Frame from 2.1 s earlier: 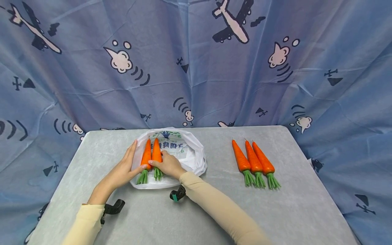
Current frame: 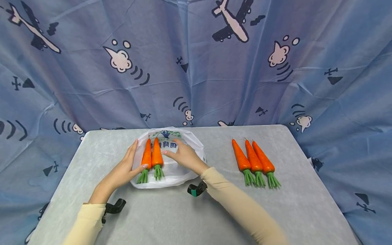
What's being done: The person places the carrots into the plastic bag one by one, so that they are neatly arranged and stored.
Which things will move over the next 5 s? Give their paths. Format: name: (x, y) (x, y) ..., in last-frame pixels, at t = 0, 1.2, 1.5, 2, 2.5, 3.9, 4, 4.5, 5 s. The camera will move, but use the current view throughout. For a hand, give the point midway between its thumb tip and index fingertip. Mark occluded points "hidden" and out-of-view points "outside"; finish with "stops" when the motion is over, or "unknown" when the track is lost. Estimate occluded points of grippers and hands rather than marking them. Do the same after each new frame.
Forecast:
right hand: (174, 145) (193, 140) (198, 139) (207, 139) (214, 139) (245, 142) (246, 142) (248, 147) (245, 151)

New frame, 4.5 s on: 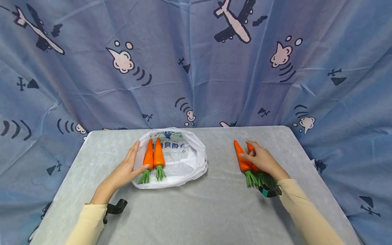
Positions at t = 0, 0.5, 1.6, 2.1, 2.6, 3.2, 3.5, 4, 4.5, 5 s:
orange carrot with green top: (244, 162) (240, 162) (235, 163) (233, 162) (233, 162) (233, 161) (233, 161) (233, 159) (229, 157) (225, 157)
right hand: (249, 148) (247, 152) (240, 155) (239, 156) (239, 156) (238, 156) (238, 155) (238, 153) (233, 151) (229, 150)

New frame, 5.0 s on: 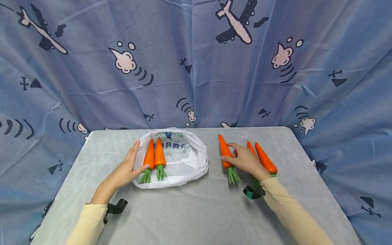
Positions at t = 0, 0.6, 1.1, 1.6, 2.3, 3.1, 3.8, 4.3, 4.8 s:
orange carrot with green top: (227, 157) (219, 155) (212, 154) (205, 153) (193, 154) (180, 158) (173, 159) (171, 157) (170, 157)
right hand: (230, 150) (222, 148) (215, 148) (209, 147) (197, 147) (183, 152) (178, 152) stops

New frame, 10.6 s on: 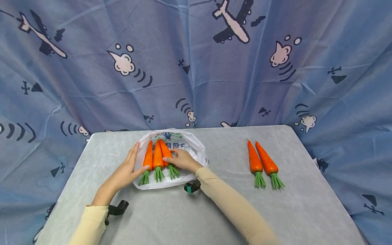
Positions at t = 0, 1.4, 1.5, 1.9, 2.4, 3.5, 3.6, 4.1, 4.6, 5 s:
right hand: (173, 154) (187, 146) (190, 145) (204, 141) (220, 141) (251, 145) (253, 146) (259, 147) (262, 149) (260, 151)

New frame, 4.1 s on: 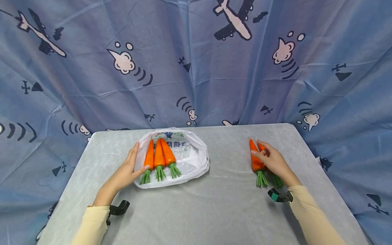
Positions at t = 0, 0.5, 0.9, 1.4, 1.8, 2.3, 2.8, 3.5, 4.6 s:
orange carrot with green top: (257, 161) (258, 162) (256, 161) (250, 161) (249, 161) (248, 160) (247, 160) (246, 160) (243, 155)
right hand: (261, 146) (264, 148) (262, 150) (257, 150) (255, 151) (252, 152) (251, 152) (251, 152) (246, 148)

